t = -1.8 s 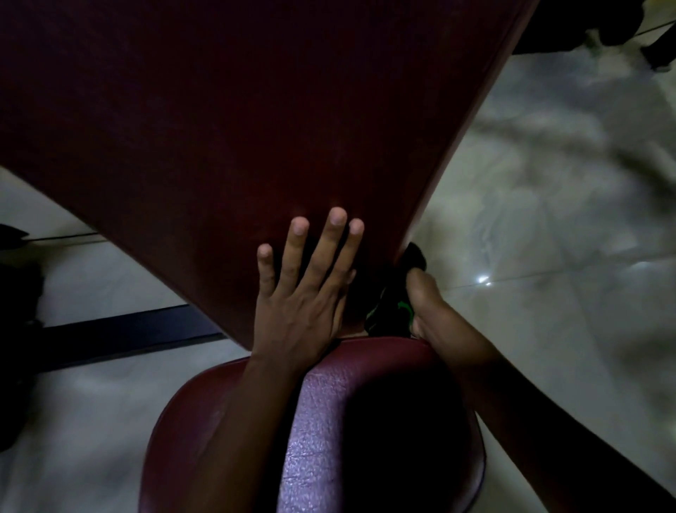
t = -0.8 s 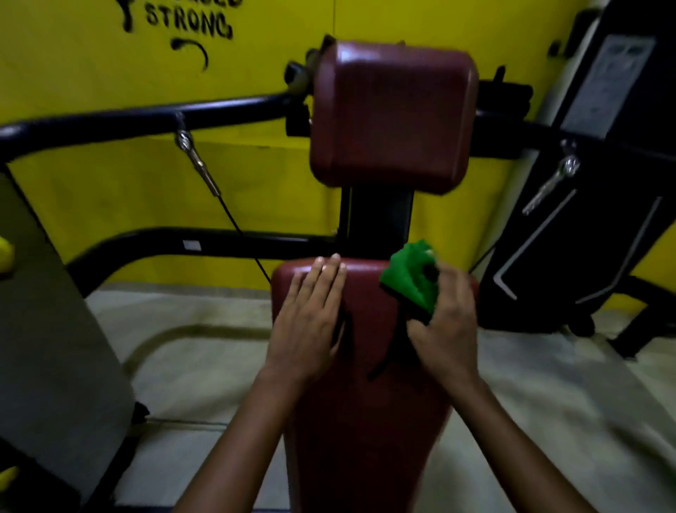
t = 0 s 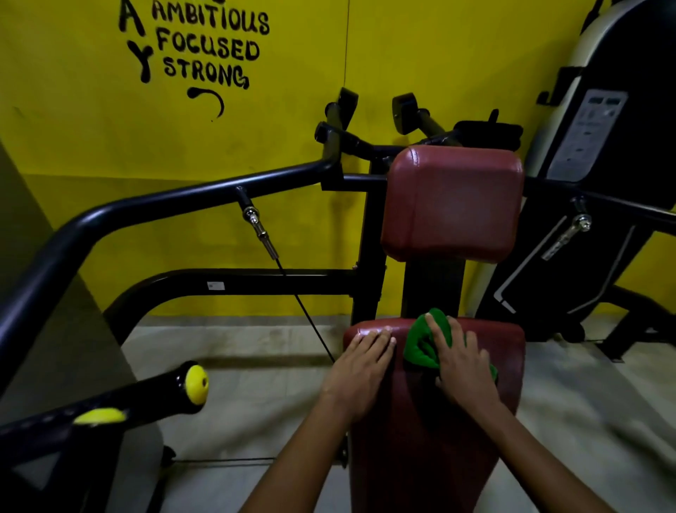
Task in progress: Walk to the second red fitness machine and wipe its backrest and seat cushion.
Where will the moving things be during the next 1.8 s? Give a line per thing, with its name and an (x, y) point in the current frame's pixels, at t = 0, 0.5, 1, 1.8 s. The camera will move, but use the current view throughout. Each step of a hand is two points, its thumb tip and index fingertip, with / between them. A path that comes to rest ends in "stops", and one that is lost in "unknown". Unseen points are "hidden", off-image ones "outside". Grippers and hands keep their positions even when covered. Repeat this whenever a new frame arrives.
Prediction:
green and black cleaning cloth: (431, 349) (432, 348) (374, 387) (377, 371)
left hand: (374, 362)/(395, 327) (363, 381)/(389, 339) (368, 323)/(374, 316) (349, 329)/(354, 317)
right hand: (434, 374)/(430, 307) (443, 407)/(432, 322) (374, 405)/(353, 366) (368, 392)/(351, 357)

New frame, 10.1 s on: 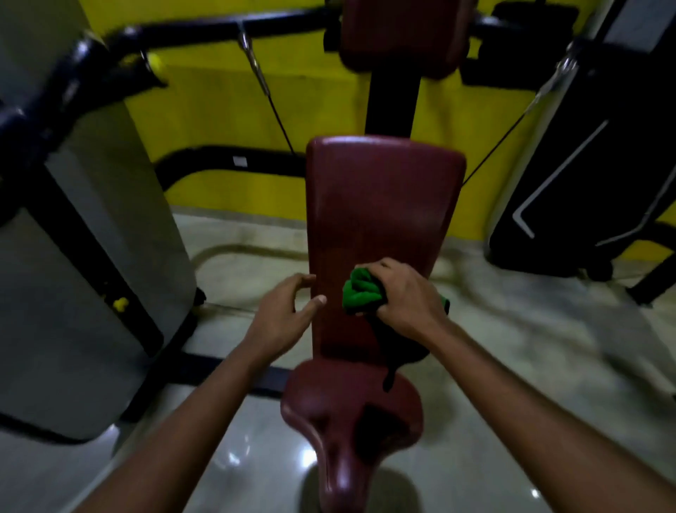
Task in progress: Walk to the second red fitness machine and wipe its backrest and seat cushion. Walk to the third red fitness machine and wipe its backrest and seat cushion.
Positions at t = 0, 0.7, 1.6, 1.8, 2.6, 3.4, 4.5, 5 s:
green and black cleaning cloth: (378, 304) (451, 138) outside hidden hidden outside outside outside
left hand: (322, 293)/(316, 273) (336, 61)/(316, 41) outside unknown
right hand: (361, 306)/(356, 262) (440, 116)/(453, 58) outside unknown

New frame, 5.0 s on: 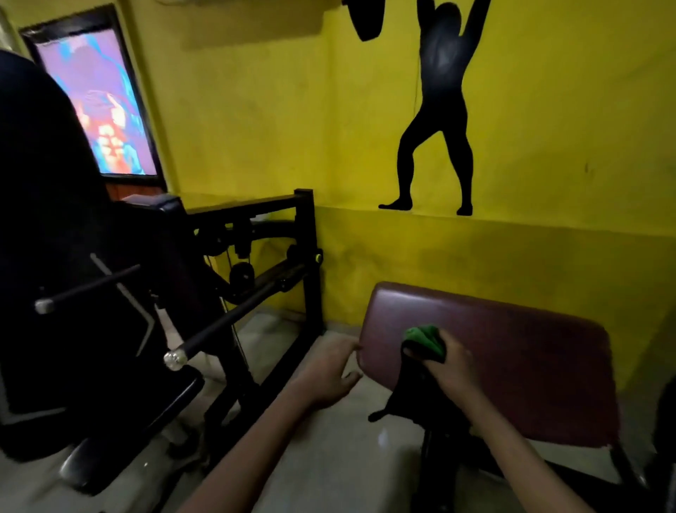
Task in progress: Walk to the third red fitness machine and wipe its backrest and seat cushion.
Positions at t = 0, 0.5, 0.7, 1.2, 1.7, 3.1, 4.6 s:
green and black cleaning cloth: (420, 368) (392, 328) (380, 322) (402, 295) (390, 309) (378, 328) (415, 342)
left hand: (362, 362)/(360, 337) (358, 308)/(364, 295) (361, 299)/(368, 287) (373, 278)/(380, 272) (401, 282)/(414, 281) (405, 287)/(428, 293) (411, 285)/(435, 291)
right hand: (405, 350)/(417, 334) (383, 314)/(404, 310) (374, 310)/(391, 307) (393, 282)/(416, 274) (382, 327)/(391, 290) (362, 332)/(392, 320) (393, 345)/(425, 339)

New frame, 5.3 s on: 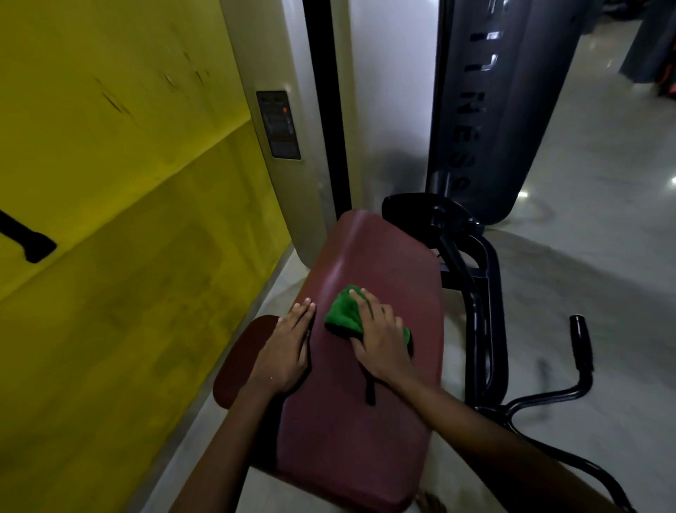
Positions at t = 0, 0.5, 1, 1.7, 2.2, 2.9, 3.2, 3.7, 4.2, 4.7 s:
green and black cleaning cloth: (354, 318) (362, 323) (395, 357) (364, 287) (371, 278) (409, 317) (409, 317) (363, 248) (387, 285) (412, 315)
left hand: (305, 331)/(312, 301) (311, 320)/(315, 291) (320, 321)/(315, 296) (330, 284)/(323, 265) (331, 281)/(323, 265) (346, 280)/(327, 259) (349, 267)/(333, 249) (334, 261)/(333, 244) (345, 256)/(335, 244) (344, 258)/(336, 243)
right hand: (351, 339)/(353, 292) (368, 352)/(364, 303) (392, 384)/(400, 336) (367, 300)/(359, 261) (374, 303)/(370, 256) (416, 345)/(405, 296) (417, 340)/(403, 294) (366, 274)/(358, 232) (392, 311)/(384, 266) (414, 339)/(410, 291)

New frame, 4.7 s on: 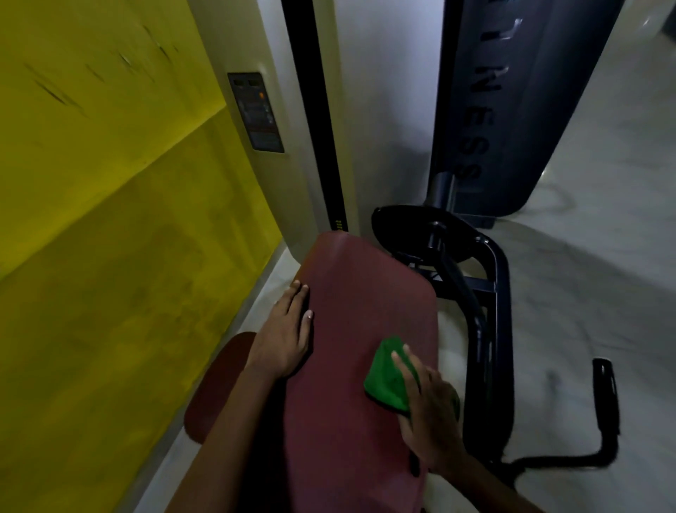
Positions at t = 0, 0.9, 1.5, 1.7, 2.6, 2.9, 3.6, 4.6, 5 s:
green and black cleaning cloth: (396, 381) (363, 260) (399, 307) (416, 295) (375, 247) (410, 267) (438, 303) (437, 389) (437, 387)
left hand: (310, 309)/(303, 283) (328, 272)/(316, 249) (336, 264)/(317, 245) (339, 262)/(319, 242) (347, 257)/(332, 239) (348, 257)/(332, 237) (364, 283)/(355, 260) (392, 388)/(398, 351) (396, 383)/(405, 349)
right hand: (398, 410)/(394, 350) (371, 285)/(359, 238) (404, 335)/(396, 286) (421, 319)/(412, 276) (349, 229)/(344, 226) (394, 253)/(389, 246) (431, 280)/(436, 279) (433, 367)/(445, 367) (433, 365)/(445, 364)

